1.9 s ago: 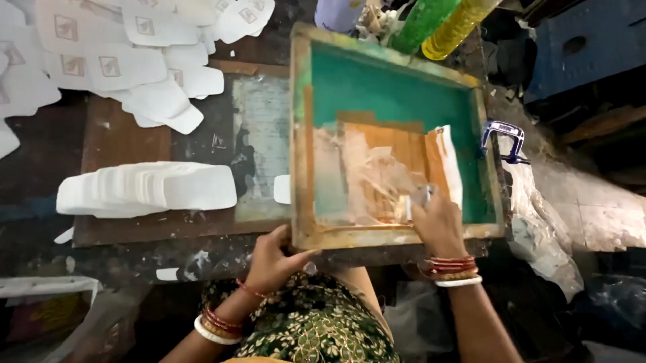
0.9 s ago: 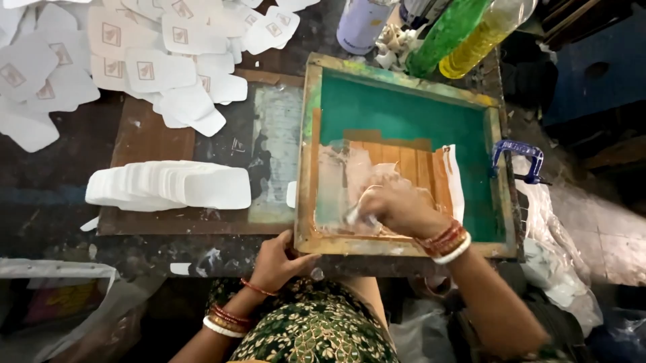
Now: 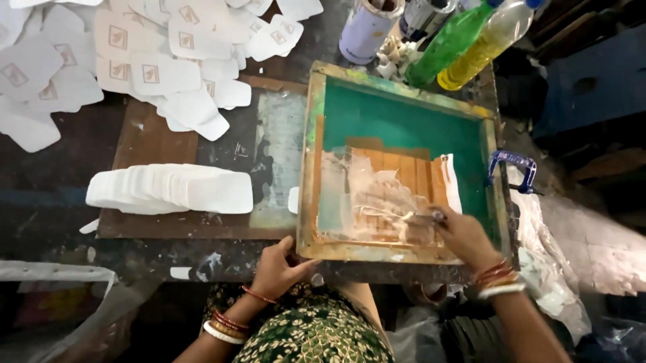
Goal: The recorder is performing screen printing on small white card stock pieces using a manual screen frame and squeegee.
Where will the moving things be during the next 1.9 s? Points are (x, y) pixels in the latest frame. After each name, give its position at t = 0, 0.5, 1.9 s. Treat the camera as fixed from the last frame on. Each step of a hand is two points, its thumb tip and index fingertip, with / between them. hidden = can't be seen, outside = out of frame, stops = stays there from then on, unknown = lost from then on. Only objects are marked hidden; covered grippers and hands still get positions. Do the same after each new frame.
wooden screen printing frame with green mesh: (403, 166) (404, 168) (405, 180)
small squeegee: (422, 220) (376, 209) (331, 183)
right hand: (433, 225)/(428, 213) (372, 213)/(372, 202) (336, 194)/(332, 185)

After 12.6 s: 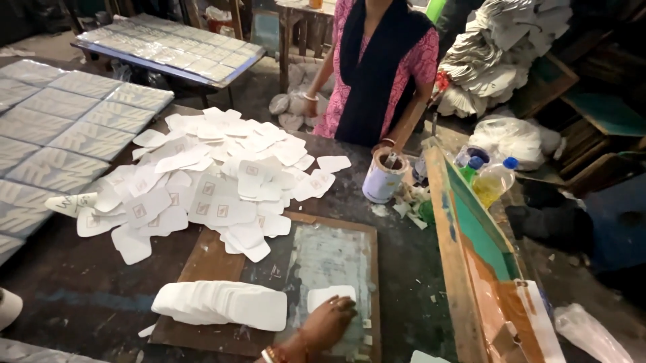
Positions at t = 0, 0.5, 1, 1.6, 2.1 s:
wooden screen printing frame with green mesh: hidden hidden (478, 258) (472, 259) (426, 289)
small squeegee: hidden hidden (528, 349) (521, 345) (393, 361)
white card piece: (331, 299) (340, 310) (338, 316) (336, 322) (327, 325)
left hand: (349, 328)/(356, 318) (356, 346)/(361, 337) (349, 352)/(361, 337) (349, 349)/(361, 341) outside

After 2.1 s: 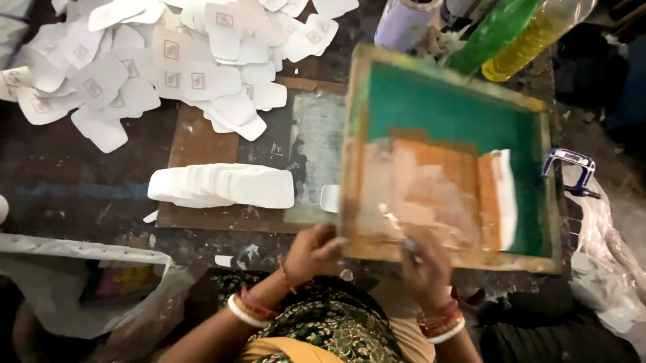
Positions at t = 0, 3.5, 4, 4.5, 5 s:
wooden screen printing frame with green mesh: (449, 163) hidden hidden (538, 137) (531, 126)
small squeegee: (402, 234) hidden hidden (553, 221) (564, 234)
white card piece: hidden hidden (272, 181) (269, 180) (322, 192)
left hand: (344, 249)/(347, 246) (353, 188)/(339, 163) (300, 200)/(298, 178) (297, 193)/(298, 177) (336, 218)/(339, 208)

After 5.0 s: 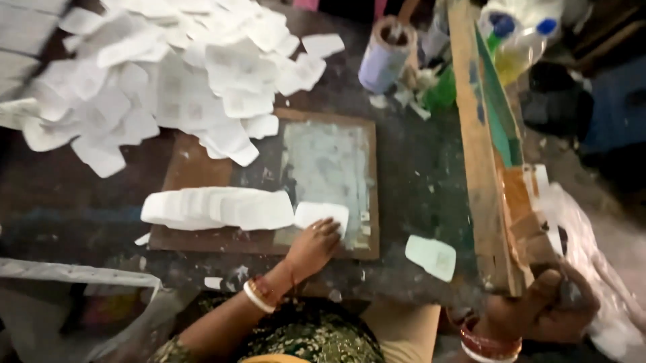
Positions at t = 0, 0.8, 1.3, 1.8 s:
wooden screen printing frame with green mesh: (495, 151) (494, 162) (455, 191) (426, 212)
small squeegee: (535, 242) (524, 249) (425, 226) (356, 211)
white card piece: (321, 219) (335, 225) (325, 225) (325, 225)
left hand: (334, 247)/(337, 238) (352, 253)/(357, 248) (361, 261)/(368, 255) (329, 295)/(310, 278)
right hand: (555, 272)/(560, 270) (539, 285)/(535, 283) unknown

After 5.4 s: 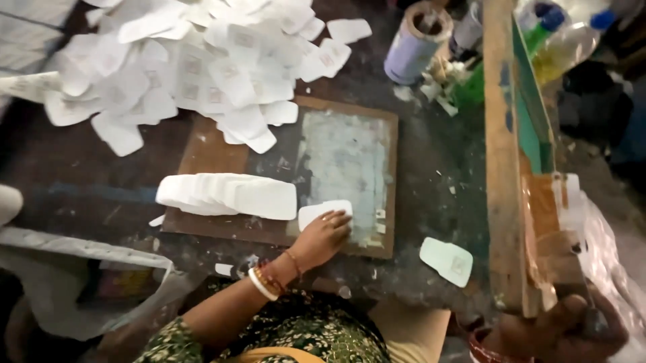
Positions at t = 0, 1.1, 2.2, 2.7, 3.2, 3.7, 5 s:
wooden screen printing frame with green mesh: hidden (456, 203) (525, 179) (513, 187) (459, 209) (456, 208) (519, 171)
small squeegee: hidden (435, 258) (555, 270) (530, 272) (406, 260) (412, 261) (561, 287)
white card piece: (325, 216) (336, 221) (361, 221) (359, 228) (336, 229) (336, 229) (364, 227)
left hand: (344, 236)/(346, 228) (348, 278)/(340, 276) (373, 250)/(383, 244) (374, 256)/(381, 241) (348, 274)/(338, 272) (352, 293)/(332, 278) (342, 204)/(337, 199)

